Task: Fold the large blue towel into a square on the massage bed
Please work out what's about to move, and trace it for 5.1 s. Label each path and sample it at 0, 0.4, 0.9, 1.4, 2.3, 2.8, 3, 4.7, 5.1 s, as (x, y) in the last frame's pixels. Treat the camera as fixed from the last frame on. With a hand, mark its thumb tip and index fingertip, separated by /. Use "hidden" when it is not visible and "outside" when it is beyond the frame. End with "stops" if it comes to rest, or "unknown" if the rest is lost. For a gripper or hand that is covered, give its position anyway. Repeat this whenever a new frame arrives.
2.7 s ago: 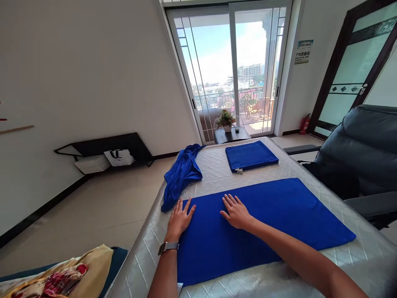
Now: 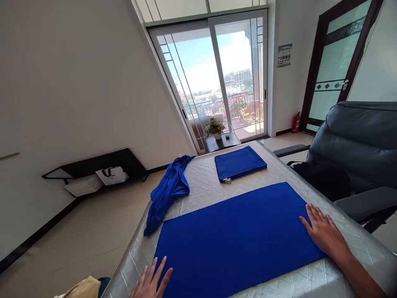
large blue towel: (236, 240) (236, 240) (236, 240) (236, 240) (236, 240) (236, 240) (236, 240) (249, 244) (229, 269)
right hand: (303, 222)/(307, 207) (304, 222)/(308, 207) (223, 221)/(222, 209) (279, 192)/(280, 182) (232, 209)/(231, 199) (267, 196)/(266, 187) (283, 190)/(284, 182) (294, 167)/(293, 171) (224, 186)/(221, 186)

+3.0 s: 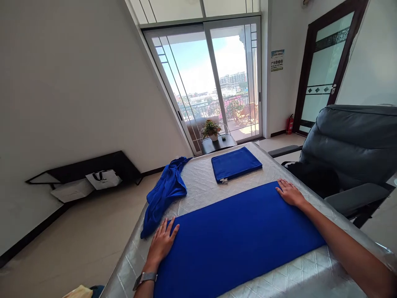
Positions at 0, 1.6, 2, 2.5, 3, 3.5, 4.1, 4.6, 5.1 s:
large blue towel: (234, 238) (243, 236) (230, 252) (211, 260) (208, 261) (158, 239) (198, 261) (266, 286) (235, 252)
left hand: (175, 228)/(173, 218) (326, 216)/(314, 218) (210, 279)/(208, 283) outside outside (58, 288)/(68, 263) (95, 249)/(104, 230) outside/(166, 287) (184, 287)/(189, 284)
right hand: (277, 188)/(278, 180) (287, 166)/(286, 169) (221, 185)/(218, 186) (176, 222)/(176, 220) (176, 210)/(174, 210) (214, 164)/(211, 160) (262, 172)/(259, 164) (279, 148)/(282, 142) (217, 221)/(210, 220)

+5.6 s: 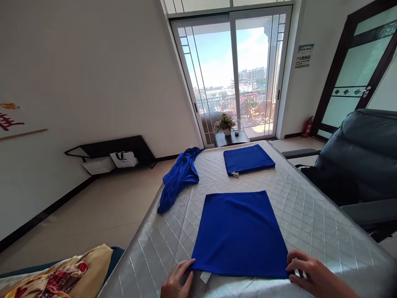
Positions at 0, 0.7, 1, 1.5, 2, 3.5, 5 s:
large blue towel: (239, 233) (240, 233) (248, 262) (235, 195) (240, 214) (241, 225) (241, 225)
left hand: (193, 269)/(196, 262) (184, 264)/(186, 249) (163, 242)/(166, 228) (182, 178)/(182, 175) (207, 237)/(205, 243) (266, 247)/(264, 229) (242, 231)/(234, 214)
right hand: (290, 278)/(286, 281) (306, 265)/(298, 253) (327, 219)/(319, 206) (280, 161)/(276, 160) (283, 227)/(276, 226) (265, 242)/(264, 224) (256, 212)/(257, 200)

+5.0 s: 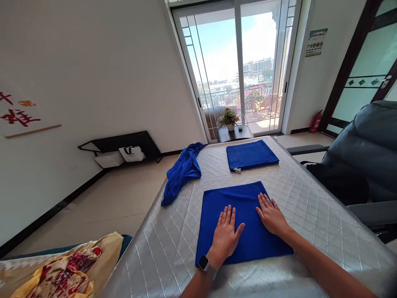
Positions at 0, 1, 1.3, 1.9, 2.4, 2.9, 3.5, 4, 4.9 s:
left hand: (241, 226)/(234, 209) (248, 195)/(242, 186) (214, 197)/(209, 190) (208, 196)/(205, 190) (254, 199)/(254, 193) (213, 197)/(209, 189) (209, 197)/(205, 189) (260, 198)/(257, 188) (217, 197)/(210, 190)
right hand: (257, 208)/(258, 195) (253, 192)/(254, 183) stops

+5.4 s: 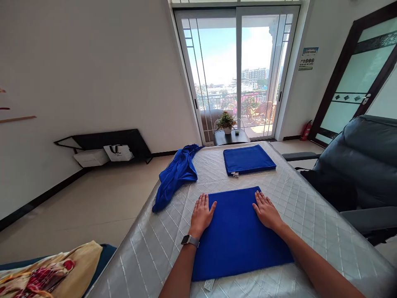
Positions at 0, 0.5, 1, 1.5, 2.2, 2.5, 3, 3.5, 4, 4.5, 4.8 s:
left hand: (216, 203)/(208, 194) (254, 208)/(249, 196) (217, 217)/(209, 205) (214, 219)/(205, 207) (266, 225)/(260, 208) (228, 233)/(220, 216) (216, 238)/(206, 221) (266, 239)/(260, 218) (216, 254)/(207, 233) (225, 250)/(214, 229) (269, 254)/(263, 228)
right hand: (254, 204)/(255, 193) (255, 204)/(256, 193) (254, 204)/(256, 193) (258, 216)/(259, 203) (260, 219)/(259, 206) (259, 218)/(260, 204) (259, 228)/(261, 213) (261, 229)/(261, 215) unknown

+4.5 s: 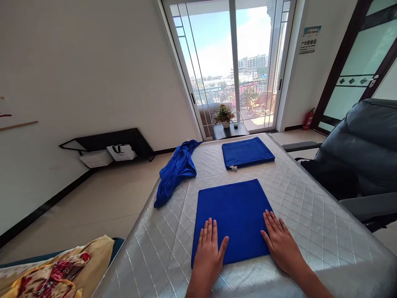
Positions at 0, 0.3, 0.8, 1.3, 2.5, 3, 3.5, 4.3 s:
left hand: (223, 242)/(213, 222) (265, 245)/(259, 220) (212, 249)/(200, 231) (218, 241)/(207, 222) (217, 211)/(207, 201) (218, 211)/(208, 200) (250, 189)/(245, 181) (211, 195)/(204, 187)
right hand: (261, 233)/(263, 215) (261, 233)/(262, 216) (261, 233)/(263, 215) (254, 213)/(255, 199) (247, 197)/(250, 186) (245, 189)/(248, 179) (247, 189)/(247, 180) unknown

